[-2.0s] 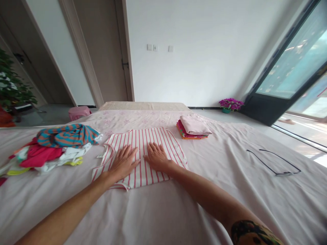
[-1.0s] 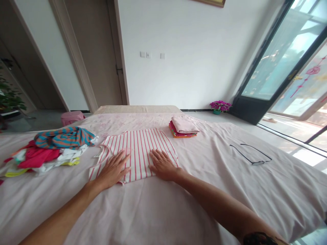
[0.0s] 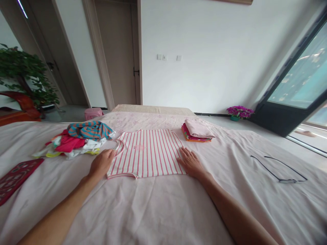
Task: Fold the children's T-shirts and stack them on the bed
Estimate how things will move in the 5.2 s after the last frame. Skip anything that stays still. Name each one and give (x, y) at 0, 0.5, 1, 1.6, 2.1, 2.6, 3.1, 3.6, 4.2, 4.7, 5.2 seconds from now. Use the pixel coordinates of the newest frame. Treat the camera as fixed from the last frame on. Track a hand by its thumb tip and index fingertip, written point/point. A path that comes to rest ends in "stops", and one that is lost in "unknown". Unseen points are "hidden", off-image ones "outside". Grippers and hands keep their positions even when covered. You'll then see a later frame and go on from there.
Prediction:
white shirt with red stripes: (150, 153) (150, 153) (148, 154) (149, 153) (148, 153) (149, 154) (150, 153) (150, 153) (150, 153) (150, 153) (149, 143)
left hand: (115, 153)/(117, 154) (119, 145)/(118, 146) (119, 145)/(114, 144) (119, 146)/(120, 144) (120, 145)/(120, 142) unknown

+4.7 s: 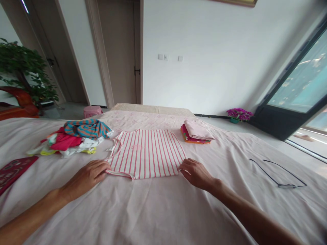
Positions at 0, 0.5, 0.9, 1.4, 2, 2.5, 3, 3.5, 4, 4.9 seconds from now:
white shirt with red stripes: (148, 153) (147, 144) (148, 143) (147, 142) (148, 152) (148, 152) (146, 155) (145, 157) (145, 158) (149, 157)
left hand: (106, 171)/(110, 170) (117, 143)/(115, 147) (118, 145)/(116, 143) (117, 153)/(122, 153) (139, 164)/(143, 155) (134, 161)/(138, 152) (120, 140)/(120, 137) (115, 146)/(116, 146) (115, 147)/(116, 148) (143, 149)/(145, 150)
right hand: (183, 169)/(180, 171) (177, 141)/(177, 144) (175, 141)/(175, 140) (176, 152)/(173, 153) (161, 162)/(157, 153) (168, 155)/(166, 146) (171, 138)/(168, 135) (177, 146)/(172, 146) (178, 150)/(174, 151) (172, 155)/(167, 153)

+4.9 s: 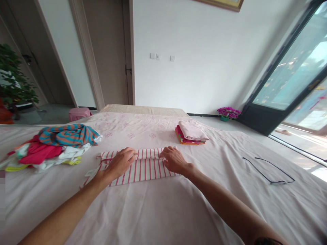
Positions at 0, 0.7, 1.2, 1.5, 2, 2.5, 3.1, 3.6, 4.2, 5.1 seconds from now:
white shirt with red stripes: (142, 165) (142, 166) (140, 167) (140, 167) (140, 167) (138, 167) (139, 166) (140, 165) (146, 166) (154, 164)
left hand: (135, 156)/(138, 156) (138, 154)/(139, 158) (143, 161)/(144, 153) (136, 163)/(136, 153) (107, 158)/(101, 157) (108, 159)/(99, 163) (106, 160)/(103, 164) (111, 154)/(107, 159) (132, 151)/(127, 151) (150, 162)/(150, 154)
right hand: (168, 160)/(161, 158) (170, 156)/(166, 158) (154, 158)/(156, 149) (162, 155)/(165, 147) (163, 155)/(166, 147) unknown

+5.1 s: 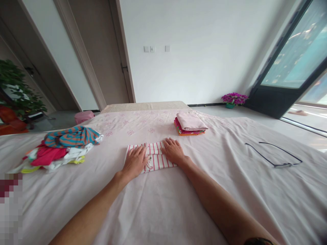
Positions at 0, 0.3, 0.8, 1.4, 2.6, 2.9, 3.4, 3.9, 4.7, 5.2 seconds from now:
white shirt with red stripes: (152, 157) (152, 156) (149, 158) (138, 156) (147, 155) (149, 155) (154, 153) (153, 157) stops
left hand: (148, 155)/(148, 148) (151, 158)/(153, 150) (133, 152)/(130, 152) (120, 150)/(118, 148) (137, 162)/(141, 147) (136, 167)/(141, 151) (148, 168)/(156, 155) (150, 149)/(151, 143) (135, 155)/(135, 147) (135, 157)/(134, 147)
right hand: (162, 148)/(162, 141) (161, 148)/(162, 141) (162, 148)/(162, 141) (170, 145)/(166, 141) (143, 159)/(141, 156) (153, 153)/(149, 153) (161, 154)/(161, 146) (155, 150)/(156, 140) (168, 152)/(168, 145) (158, 150)/(161, 151)

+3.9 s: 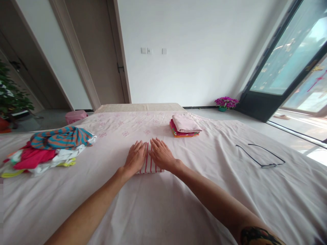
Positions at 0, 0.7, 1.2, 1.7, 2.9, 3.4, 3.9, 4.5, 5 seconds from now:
white shirt with red stripes: (149, 159) (149, 159) (147, 158) hidden (185, 120) (181, 121) stops
left hand: (146, 150)/(146, 144) (130, 157)/(130, 149) (129, 159)/(129, 149) (130, 159)/(131, 150) (131, 159)/(134, 151) (132, 159)/(136, 154) (131, 158)/(137, 153) (103, 149)/(103, 141) (78, 145)/(79, 139)
right hand: (150, 152)/(151, 141) (163, 154)/(163, 146) (153, 152)/(156, 152) unknown

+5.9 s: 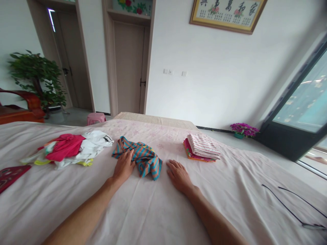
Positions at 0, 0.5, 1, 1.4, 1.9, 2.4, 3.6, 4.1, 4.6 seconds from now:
teal and orange striped T-shirt: (139, 156) (141, 161) (141, 163) (142, 164) (146, 164) (147, 164) (148, 156) (145, 153) (148, 156)
left hand: (133, 160)/(135, 151) (140, 166)/(140, 166) (142, 163)/(143, 154) (140, 164)/(144, 163) (143, 166)/(145, 159) (139, 161)/(139, 161) unknown
right hand: (169, 170)/(166, 164) (169, 171)/(166, 165) (166, 177)/(161, 168) (162, 179)/(161, 174) (180, 163)/(179, 162) (174, 169)/(174, 158) (199, 124)/(204, 122) (172, 164)/(173, 157) (187, 171)/(180, 165)

